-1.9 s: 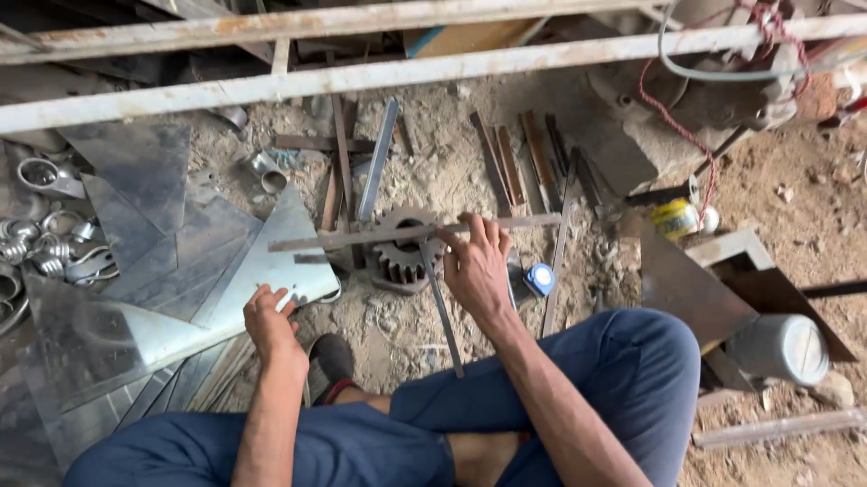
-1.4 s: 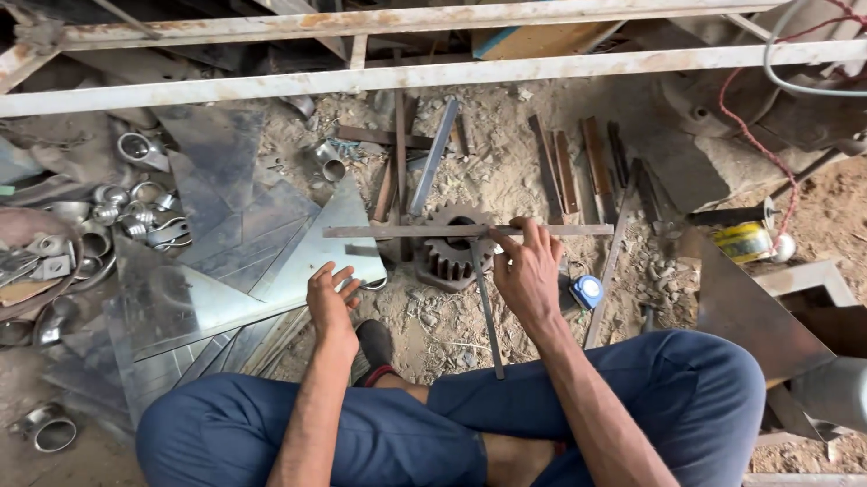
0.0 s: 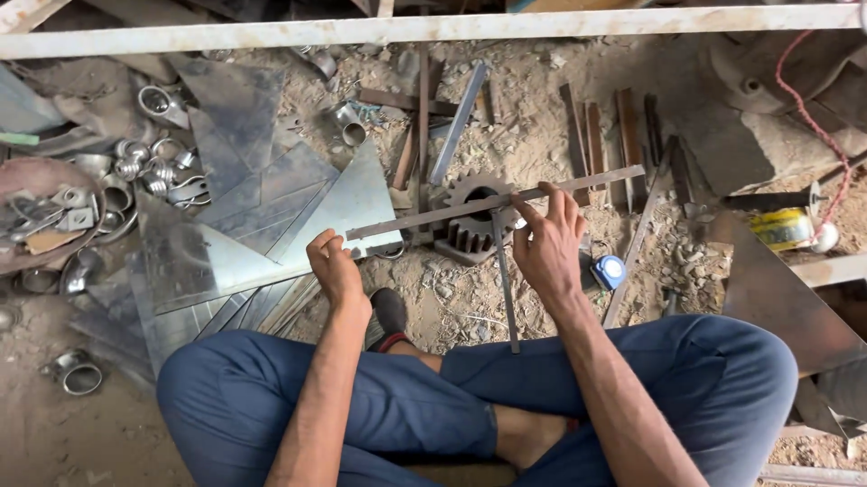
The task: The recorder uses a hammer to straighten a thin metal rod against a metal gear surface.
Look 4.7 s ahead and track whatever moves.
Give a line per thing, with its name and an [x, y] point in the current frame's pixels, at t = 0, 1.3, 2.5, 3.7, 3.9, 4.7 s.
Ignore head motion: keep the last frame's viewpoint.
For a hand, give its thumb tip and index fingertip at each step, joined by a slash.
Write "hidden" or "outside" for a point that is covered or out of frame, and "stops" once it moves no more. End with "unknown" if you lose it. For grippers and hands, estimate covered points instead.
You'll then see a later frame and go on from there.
long thin flat metal rod: [496, 202] [484, 213] [459, 212] [467, 215] [461, 213] [457, 213]
ball-peen hammer with metal handle: [507, 275] [507, 275] [539, 225] [523, 223] [522, 222] [541, 214]
left hand: [337, 241]/[332, 233] [363, 241]/[379, 240] [392, 260]/[383, 268] [396, 266]/[387, 280] [391, 263]/[384, 283] [396, 255]/[388, 235]
right hand: [530, 231]/[516, 199] [522, 241]/[512, 192] [532, 242]/[520, 243] [513, 237]/[520, 253] [517, 238]/[523, 242] [534, 239]/[547, 234]

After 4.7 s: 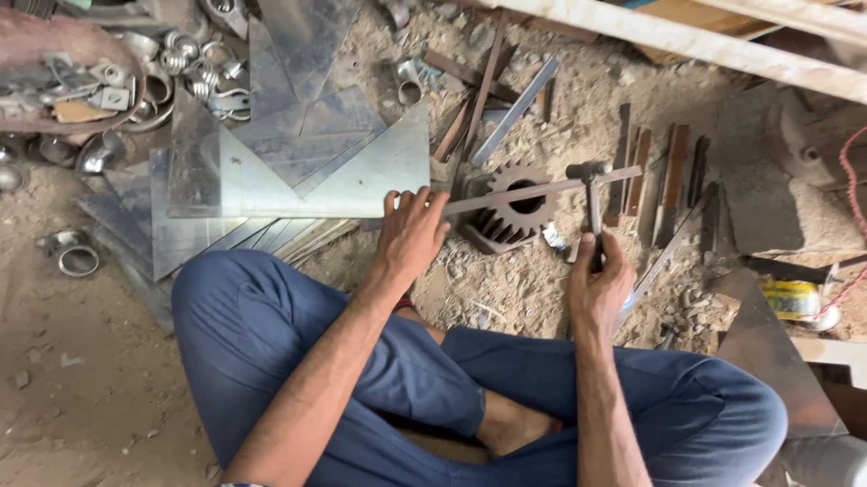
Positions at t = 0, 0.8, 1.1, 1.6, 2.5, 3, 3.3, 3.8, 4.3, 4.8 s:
long thin flat metal rod: [515, 195] [408, 177] [393, 173] [390, 167] [394, 168] [406, 183] [407, 181] [421, 183] stops
ball-peen hammer with metal handle: [596, 221] [599, 229] [599, 230] [600, 229] [573, 227] [588, 224] [563, 228] [550, 236] [547, 239] [551, 234]
left hand: [443, 218]/[442, 197] [373, 179]/[371, 174] [357, 178]/[361, 170] [355, 168]/[363, 156] [357, 170]/[365, 162] [377, 184]/[372, 180] [384, 187]/[374, 183] [391, 190]/[385, 185] [391, 195]/[391, 183] [392, 198]/[389, 187]
right hand: [584, 242]/[596, 241] [590, 242]/[600, 244] [591, 245]/[604, 245] [592, 245]/[607, 244] [570, 239]/[574, 238] [583, 237]/[584, 239] [566, 241]/[567, 243] [545, 250]/[552, 250] stops

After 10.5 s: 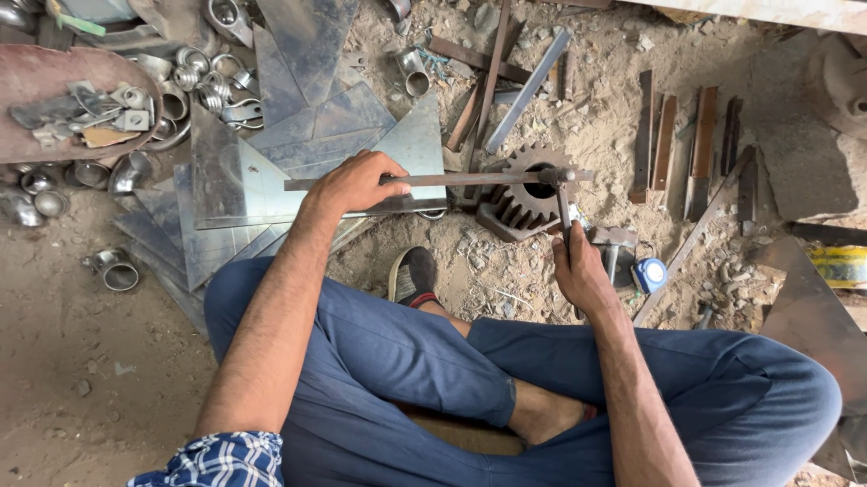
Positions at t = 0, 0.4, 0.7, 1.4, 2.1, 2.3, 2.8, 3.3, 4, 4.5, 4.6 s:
long thin flat metal rod: [439, 180] [436, 183] [437, 183] [431, 180] [415, 181] [418, 179] [415, 175] [418, 170] [414, 172] [400, 170] [408, 180]
ball-peen hammer with metal handle: [565, 222] [563, 223] [563, 222] [577, 211] [635, 202] [598, 210] [617, 209] [655, 198] [678, 193] [648, 183] [677, 189]
left hand: [404, 194]/[402, 182] [404, 196]/[403, 185] [405, 196]/[403, 185] [405, 192]/[399, 188] [395, 193]/[391, 186] [396, 189]/[389, 183] [401, 181]/[381, 172] [399, 179]/[384, 185] [396, 181]/[384, 185] [389, 180]/[380, 184] [388, 184]/[378, 189]
right hand: [556, 243]/[569, 227] [556, 245]/[570, 227] [555, 245]/[571, 225] [572, 225]/[582, 229] [618, 215]/[610, 220] [591, 222]/[587, 229] [608, 224]/[603, 223] [647, 221]/[645, 205] [648, 202]/[645, 195] [627, 201]/[615, 202] [646, 195]/[638, 185]

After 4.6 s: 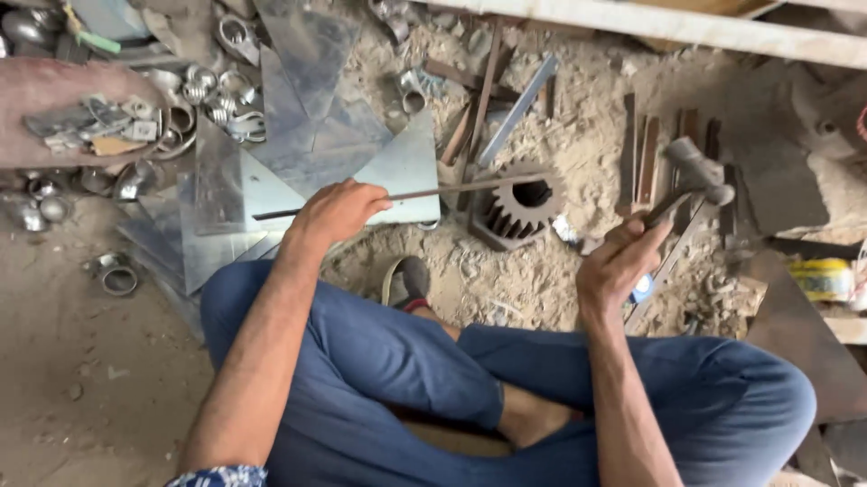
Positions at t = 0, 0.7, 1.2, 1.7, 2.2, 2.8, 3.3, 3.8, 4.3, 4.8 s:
ball-peen hammer with metal handle: [665, 208] [640, 211] [619, 215] [660, 228] [611, 204] [602, 213] [671, 240] [658, 228] stops
left hand: [385, 201]/[376, 205] [386, 204]/[380, 208] [386, 202]/[379, 207] [388, 203]/[385, 200] [389, 207]/[386, 206] [392, 211]/[389, 211] [394, 212]/[390, 212] [396, 210]/[392, 209] [402, 206]/[392, 213] [401, 204]/[393, 211]
right hand: [636, 214]/[628, 204] [627, 229]/[615, 227] [609, 228]/[595, 226] [632, 224]/[620, 216] [596, 225]/[592, 225] [590, 233]/[589, 236] [647, 245]/[637, 240] [642, 237]/[629, 229] stops

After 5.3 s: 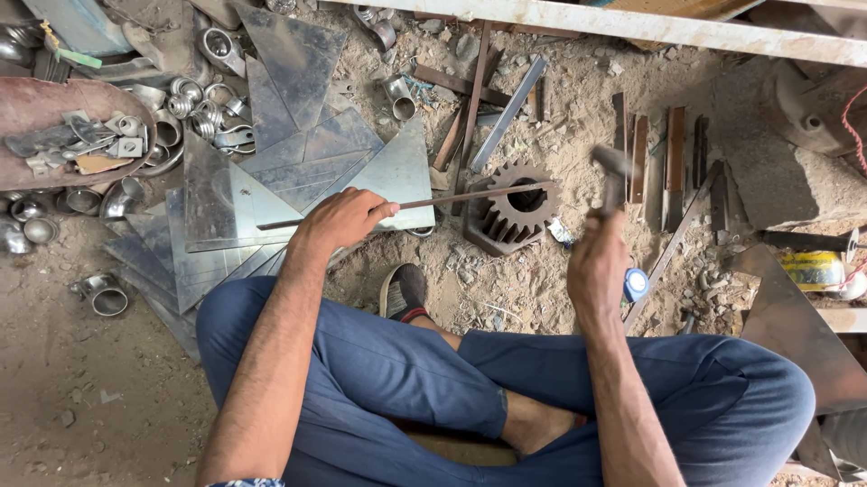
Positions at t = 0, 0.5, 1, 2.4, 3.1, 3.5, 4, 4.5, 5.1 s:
ball-peen hammer with metal handle: [610, 206] [645, 223] [638, 215] [620, 213] [612, 217] [614, 208] [613, 202] [633, 216] [653, 231]
right hand: [605, 222]/[599, 221] [625, 229]/[614, 231] [614, 224]/[609, 222] [607, 226]/[600, 230] [597, 232]/[594, 232] [591, 224]/[586, 223] [601, 221]/[591, 221] [614, 224]/[607, 222] [633, 235]/[623, 229]

